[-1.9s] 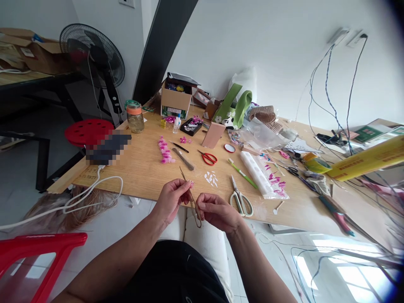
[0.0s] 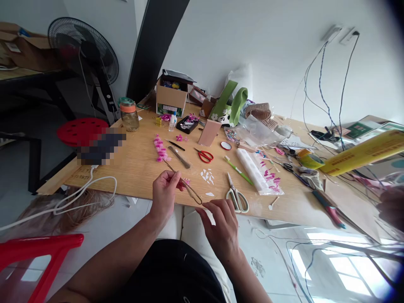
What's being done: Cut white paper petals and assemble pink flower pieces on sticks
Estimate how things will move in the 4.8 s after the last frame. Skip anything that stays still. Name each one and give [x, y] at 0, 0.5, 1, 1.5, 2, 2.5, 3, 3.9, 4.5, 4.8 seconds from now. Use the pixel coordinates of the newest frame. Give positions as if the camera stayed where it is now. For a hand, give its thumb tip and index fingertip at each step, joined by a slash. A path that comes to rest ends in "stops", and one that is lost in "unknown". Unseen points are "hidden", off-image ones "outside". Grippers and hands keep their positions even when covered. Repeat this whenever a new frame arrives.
thin brown looped stick: [186, 183] [188, 183] [210, 183] [207, 183] [196, 192] [191, 190] [190, 189] [188, 192] [193, 198] [191, 198]
left hand: [182, 172]/[179, 179] [187, 172]/[183, 179] [212, 172]/[205, 179] [210, 172]/[203, 180] [198, 175]/[196, 184] [189, 171]/[190, 174] [189, 173]/[189, 182] [188, 181]/[190, 185] [195, 184]/[195, 188] [190, 182]/[191, 185]
right hand: [202, 209]/[202, 207] [213, 208]/[212, 209] [328, 206]/[312, 198] [319, 193]/[304, 188] [235, 166]/[225, 165] [204, 174]/[193, 174] [212, 189]/[202, 195] [198, 195]/[203, 218] [199, 201]/[207, 226] [200, 199]/[203, 222]

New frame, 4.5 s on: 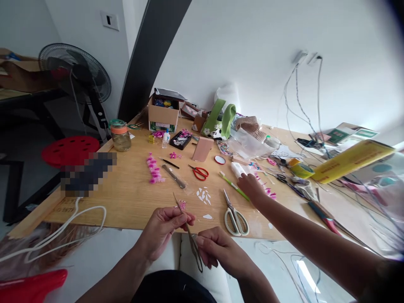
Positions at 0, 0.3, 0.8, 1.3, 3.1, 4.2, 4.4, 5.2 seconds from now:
thin brown looped stick: [189, 232] [187, 233] [164, 215] [162, 203] hidden [192, 214] [190, 214] [185, 216]
small pale pink flower: [179, 157] [179, 157] [179, 157] [181, 157] [276, 170] [263, 166] [250, 165] [225, 176]
left hand: [190, 217]/[191, 221] [185, 214]/[187, 217] [162, 202]/[163, 204] [161, 194]/[163, 201] unknown
right hand: [196, 237]/[206, 266] [196, 234]/[202, 262] [185, 164]/[186, 166] [230, 180]/[241, 186] [284, 167]/[282, 170] [265, 164]/[266, 166] [249, 164]/[250, 165] unknown

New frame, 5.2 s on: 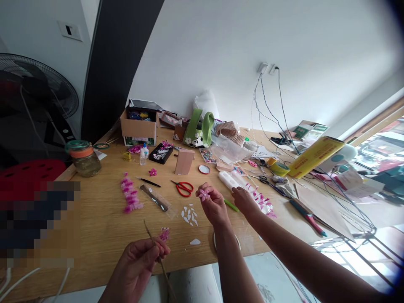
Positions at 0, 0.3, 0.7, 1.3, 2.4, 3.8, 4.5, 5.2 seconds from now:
thin brown looped stick: [162, 263] [163, 259] [164, 261] [161, 259] [150, 246] [146, 234] [144, 230] [147, 229]
small pale pink flower: [208, 192] [199, 198] [193, 197] [182, 194] [163, 172] stops
left hand: [160, 247]/[161, 250] [160, 242]/[163, 248] [163, 243]/[164, 251] [160, 241]/[161, 249] [151, 235]/[153, 243] [146, 224]/[148, 231] [145, 222]/[147, 228] [148, 221]/[150, 226]

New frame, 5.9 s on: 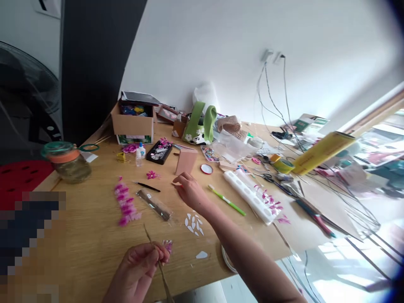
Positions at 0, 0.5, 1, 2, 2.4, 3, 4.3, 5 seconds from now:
thin brown looped stick: [160, 267] [162, 273] [156, 288] [156, 283] [152, 291] [162, 296] [160, 282] [160, 289]
left hand: [161, 252]/[161, 258] [161, 255]/[163, 260] [154, 261]/[160, 263] [152, 263]/[157, 269] [148, 268]/[152, 277] [159, 269]/[163, 276] [152, 261]/[153, 260] [151, 261]/[150, 259]
right hand: [177, 187]/[172, 185] [191, 242]/[191, 243] [167, 270]/[161, 279] [164, 268]/[164, 278] [175, 286]/[165, 299] [184, 301]/outside [198, 269]/[198, 275] [203, 272]/[204, 281]

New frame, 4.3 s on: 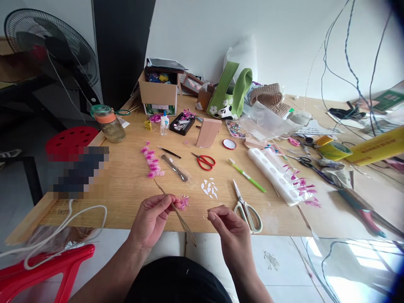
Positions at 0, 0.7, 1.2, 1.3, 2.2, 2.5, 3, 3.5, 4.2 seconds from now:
thin brown looped stick: [177, 213] [178, 217] [182, 215] [184, 218] [188, 219] [189, 220] [191, 218] [190, 222] [188, 218]
left hand: [172, 199]/[173, 199] [171, 198]/[170, 197] [179, 202]/[181, 205] [182, 205]/[185, 209] [187, 205]/[189, 209] [186, 203]/[189, 206] [189, 205]/[190, 210] [189, 206]/[189, 212] [188, 203]/[190, 211]
right hand: [209, 214]/[209, 220] [213, 217]/[213, 224] [216, 219]/[214, 221] [218, 216]/[214, 213] [197, 215]/[200, 227] [202, 212]/[207, 224] [195, 214]/[199, 228] [192, 216]/[197, 228] [191, 214]/[194, 226]

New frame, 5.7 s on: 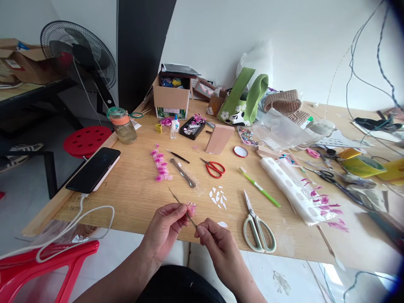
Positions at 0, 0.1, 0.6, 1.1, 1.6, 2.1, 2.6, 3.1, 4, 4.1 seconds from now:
thin brown looped stick: [190, 218] [190, 217] [187, 215] [189, 212] [190, 213] [191, 213] [190, 212] [189, 209] stops
left hand: [189, 207]/[190, 211] [189, 205]/[190, 211] [187, 202]/[190, 210] [192, 206]/[195, 211] [192, 206]/[195, 211] [193, 207]/[194, 211] [192, 204]/[192, 209] [188, 200]/[189, 205] [187, 195]/[189, 202] [188, 195]/[189, 202]
right hand: [198, 225]/[197, 240] [198, 224]/[196, 238] [197, 219]/[185, 227] [194, 222]/[185, 218] [201, 223]/[191, 227] [206, 226]/[196, 231] [204, 223]/[193, 226] [203, 221]/[192, 222] [204, 218]/[195, 223] [205, 218]/[195, 222]

